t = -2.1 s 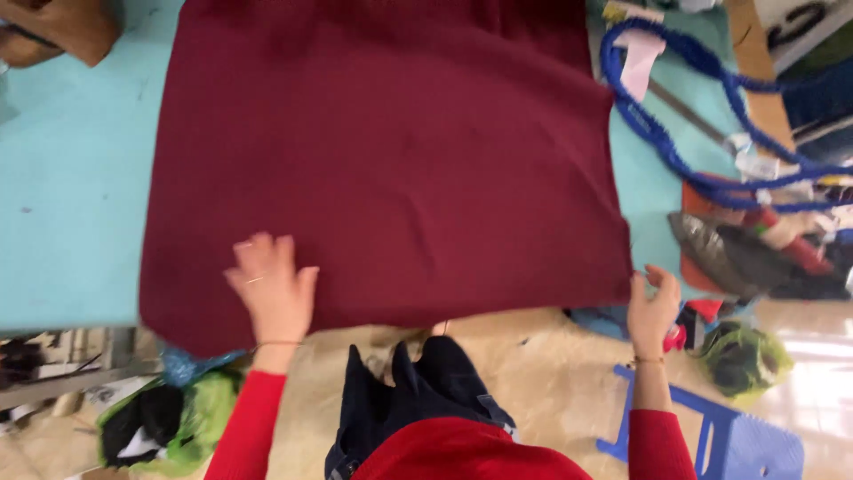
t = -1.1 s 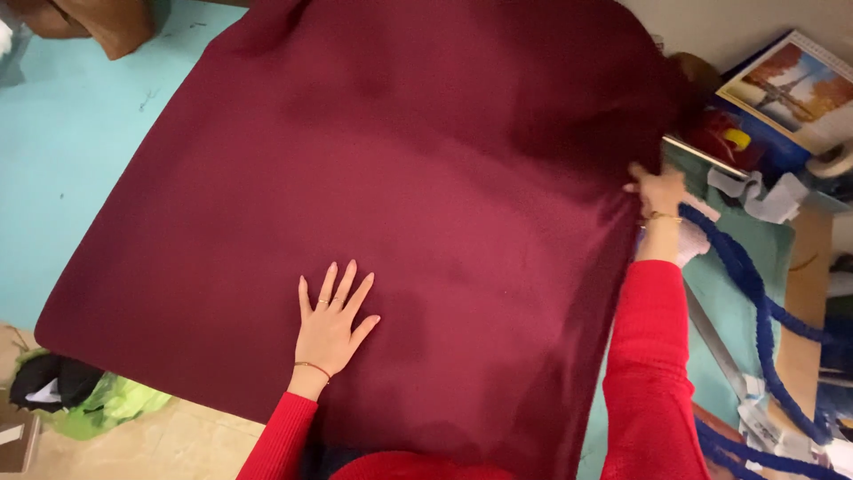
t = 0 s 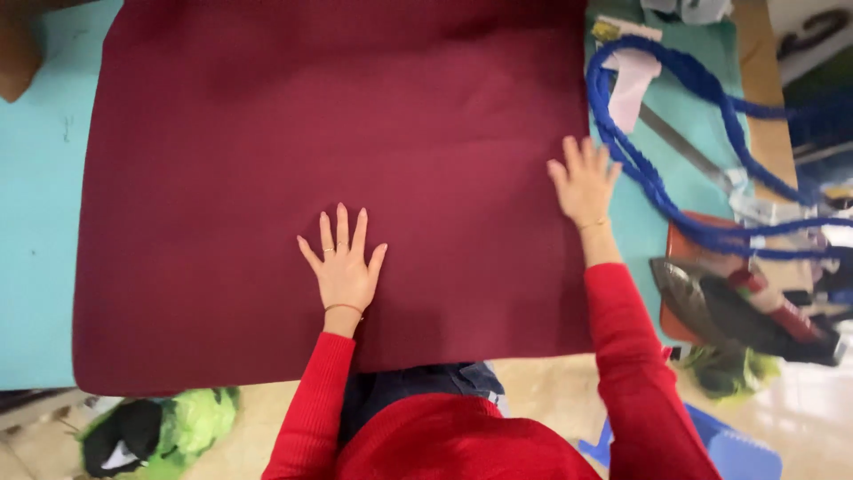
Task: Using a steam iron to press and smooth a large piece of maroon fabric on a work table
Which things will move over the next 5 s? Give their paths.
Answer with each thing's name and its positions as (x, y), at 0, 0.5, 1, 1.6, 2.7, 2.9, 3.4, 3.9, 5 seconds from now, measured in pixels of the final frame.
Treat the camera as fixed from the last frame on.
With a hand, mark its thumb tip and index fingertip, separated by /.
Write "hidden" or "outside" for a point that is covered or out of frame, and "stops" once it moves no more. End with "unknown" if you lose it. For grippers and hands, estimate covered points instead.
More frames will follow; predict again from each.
steam iron with blue hose: (740, 309) (740, 309) (733, 306) (612, 308) (428, 149) (424, 170) (434, 268) (446, 129) (513, 265)
left hand: (384, 246)/(363, 211) (386, 259)/(372, 220) (399, 351)/(383, 310) (419, 351)/(410, 311) (398, 325)/(395, 293) (390, 318)/(389, 298) (382, 316)/(378, 310) (404, 307)/(384, 274) (425, 283)/(401, 245)
right hand: (548, 164)/(567, 136) (586, 307)/(610, 290) (741, 309)/(787, 291) (601, 296)/(622, 270) (367, 121)/(415, 104) (365, 139)/(410, 133) (382, 258)/(424, 248) (395, 98)/(441, 88) (490, 258)/(528, 247)

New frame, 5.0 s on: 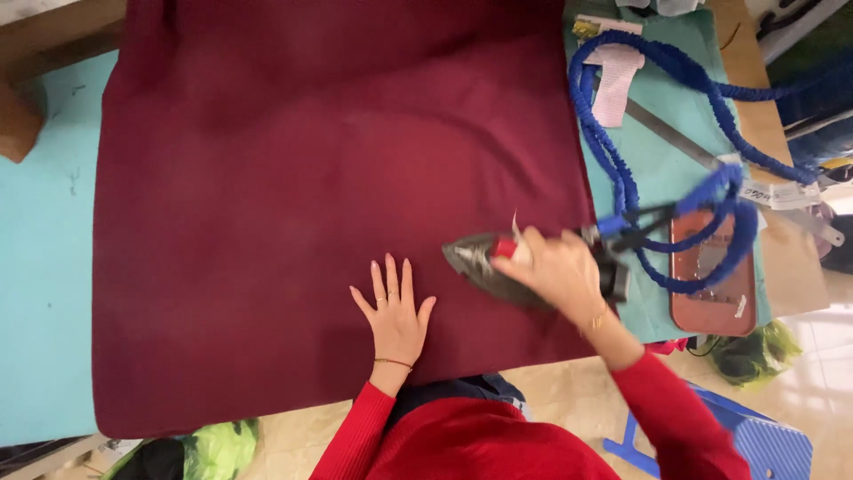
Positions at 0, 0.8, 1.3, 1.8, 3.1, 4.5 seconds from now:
steam iron with blue hose: (520, 269) (519, 129) (546, 289) (529, 163) (453, 159) (404, 223)
left hand: (435, 296)/(407, 261) (439, 295)/(414, 261) (445, 290)/(417, 255) (449, 289)/(421, 257) (409, 285)/(369, 266) (257, 307)/(216, 281)
right hand: (496, 267)/(533, 252) (489, 98)/(523, 90) (521, 307)/(556, 280) (500, 149)/(540, 132) (415, 134)/(452, 118) (406, 214)/(432, 206)

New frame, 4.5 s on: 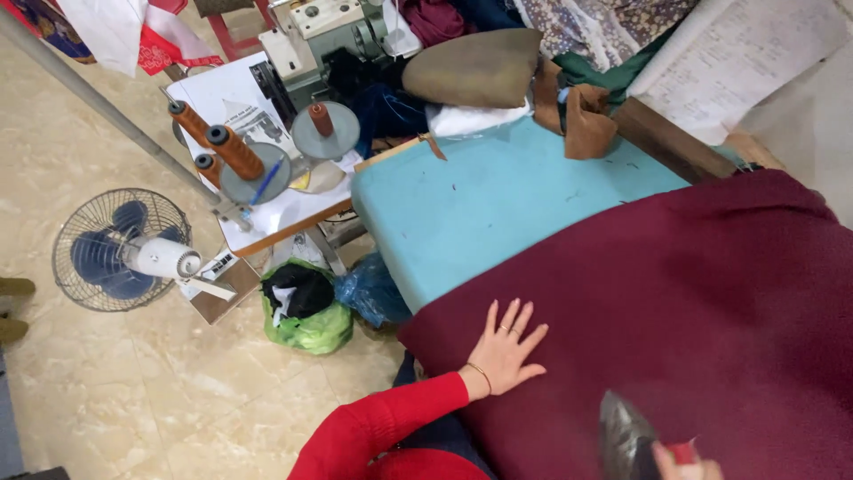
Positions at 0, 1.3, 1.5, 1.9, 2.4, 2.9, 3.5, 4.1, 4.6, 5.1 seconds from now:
steam iron with blue hose: (640, 443) (605, 421) (650, 382) (687, 338) (592, 387) (628, 364) (632, 381) outside (762, 408) (635, 420)
left hand: (546, 370)/(547, 325) (510, 322)/(510, 288) (511, 323)/(510, 289) (513, 322)/(514, 289) (511, 322)/(510, 287) (510, 322)/(509, 288) (504, 323)/(507, 288) (504, 319)/(507, 287) (508, 321)/(509, 288) (523, 250)/(521, 232)
right hand: (655, 444)/(680, 470) (582, 395)/(623, 423) (620, 338)/(666, 367) (688, 288)/(724, 323) (564, 359)/(603, 378) (611, 326)/(650, 348) (605, 334)/(645, 357) (625, 453)/(674, 479) (758, 366)/(800, 393) (617, 388)/(660, 417)

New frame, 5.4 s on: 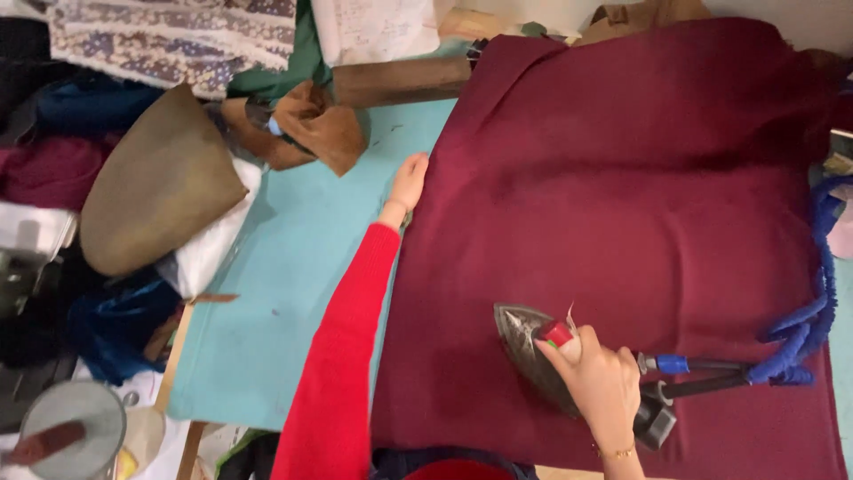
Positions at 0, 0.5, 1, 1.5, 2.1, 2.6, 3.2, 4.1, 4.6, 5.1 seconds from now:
large maroon fabric: (613, 233) (613, 225) (598, 219) (611, 209) (604, 241) stops
steam iron with blue hose: (562, 367) (559, 356) (558, 344) (558, 327) (550, 197) (548, 242) (486, 377) (483, 315) (480, 354) (483, 283)
left hand: (426, 157)/(429, 153) (471, 92)/(479, 105) (446, 81)/(441, 77) (430, 101)/(425, 60) (474, 419)/(475, 365) (464, 413)/(441, 378) (452, 423)/(401, 401) (465, 407)/(431, 375) (456, 394)/(436, 379) (462, 378)/(444, 368)
right hand: (539, 348)/(583, 354) (538, 348)/(582, 351) (537, 334)/(581, 344) (535, 319)/(576, 323) (525, 161)/(565, 163) (511, 221)/(551, 209) (445, 387)/(475, 356) (443, 301)/(480, 282) (442, 356)/(480, 334) (448, 264)/(491, 255)

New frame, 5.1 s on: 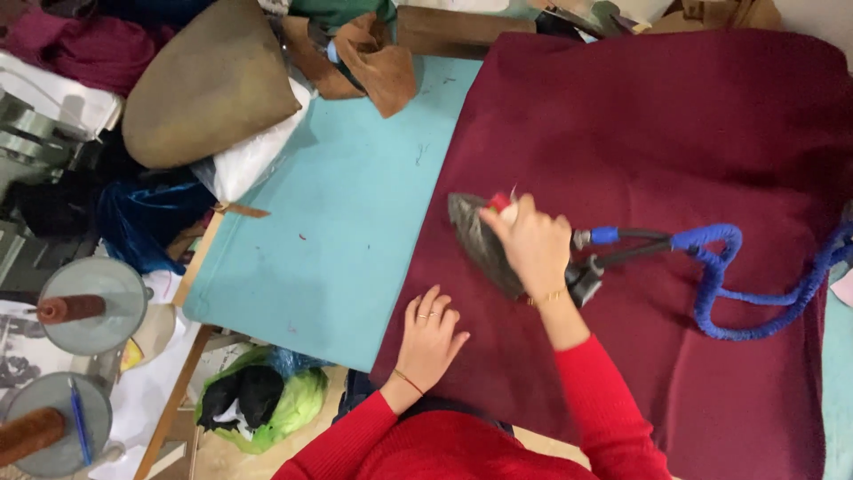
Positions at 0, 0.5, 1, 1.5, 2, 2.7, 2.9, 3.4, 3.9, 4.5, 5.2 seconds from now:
steam iron with blue hose: (509, 244) (521, 156) (511, 196) (521, 277) (537, 169) (542, 165) (531, 219) (529, 316) (570, 189) (542, 276) (552, 215)
left hand: (469, 334)/(454, 321) (473, 315)/(461, 306) (470, 304)/(464, 303) (469, 315)/(462, 313) (481, 324)/(477, 277) (469, 341)/(458, 331) (476, 340)/(464, 343) (479, 328)/(468, 337) (482, 341)/(476, 324) (483, 327)/(479, 323) (471, 335)/(458, 300)
right hand: (479, 219)/(522, 219) (506, 107)/(541, 127) (489, 162)/(526, 167) (494, 261)/(519, 257) (516, 127)/(555, 136) (516, 120)/(554, 128) (503, 183)/(539, 180) (518, 313)/(554, 299) (550, 150)/(584, 152) (527, 259)/(562, 251) (526, 190)/(565, 183)

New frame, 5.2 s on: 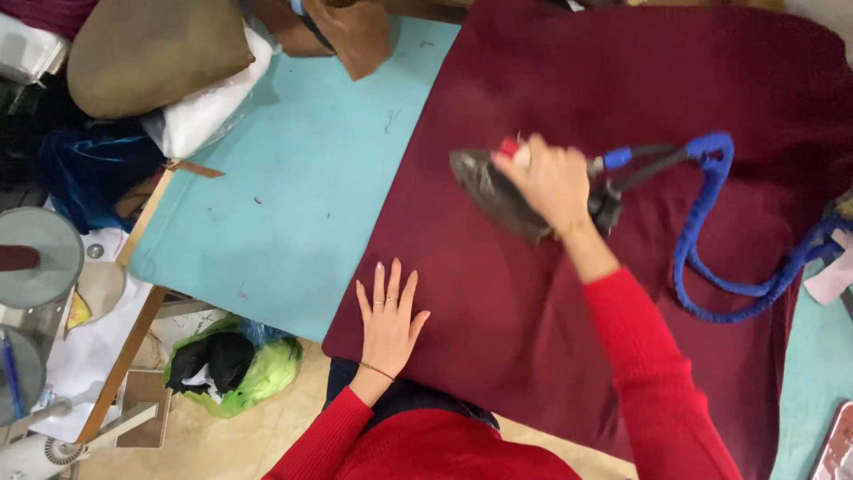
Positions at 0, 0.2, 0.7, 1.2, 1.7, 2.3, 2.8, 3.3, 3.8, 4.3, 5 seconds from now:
steam iron with blue hose: (517, 191) (519, 153) (487, 281) (567, 316) (593, 187) (586, 193) (547, 250) (555, 161) (536, 320) (535, 208) (478, 318)
left hand: (427, 310)/(416, 274) (428, 312)/(413, 273) (414, 304)/(406, 282) (459, 310)/(452, 274) (460, 315)/(455, 274) (473, 327)/(460, 286) (464, 319)/(438, 284) (477, 331)/(453, 296) (433, 311)/(402, 278) (428, 308)/(391, 276) (421, 324)/(399, 297)
right hand: (491, 162)/(534, 158) (491, 110)/(536, 113) (450, 273)/(492, 260) (541, 309)/(582, 308) (572, 155)/(613, 157) (565, 160)/(604, 158) (526, 228)/(563, 229) (532, 123)/(572, 122) (500, 324)/(536, 307) (499, 180)/(542, 174) (437, 320)/(473, 300)

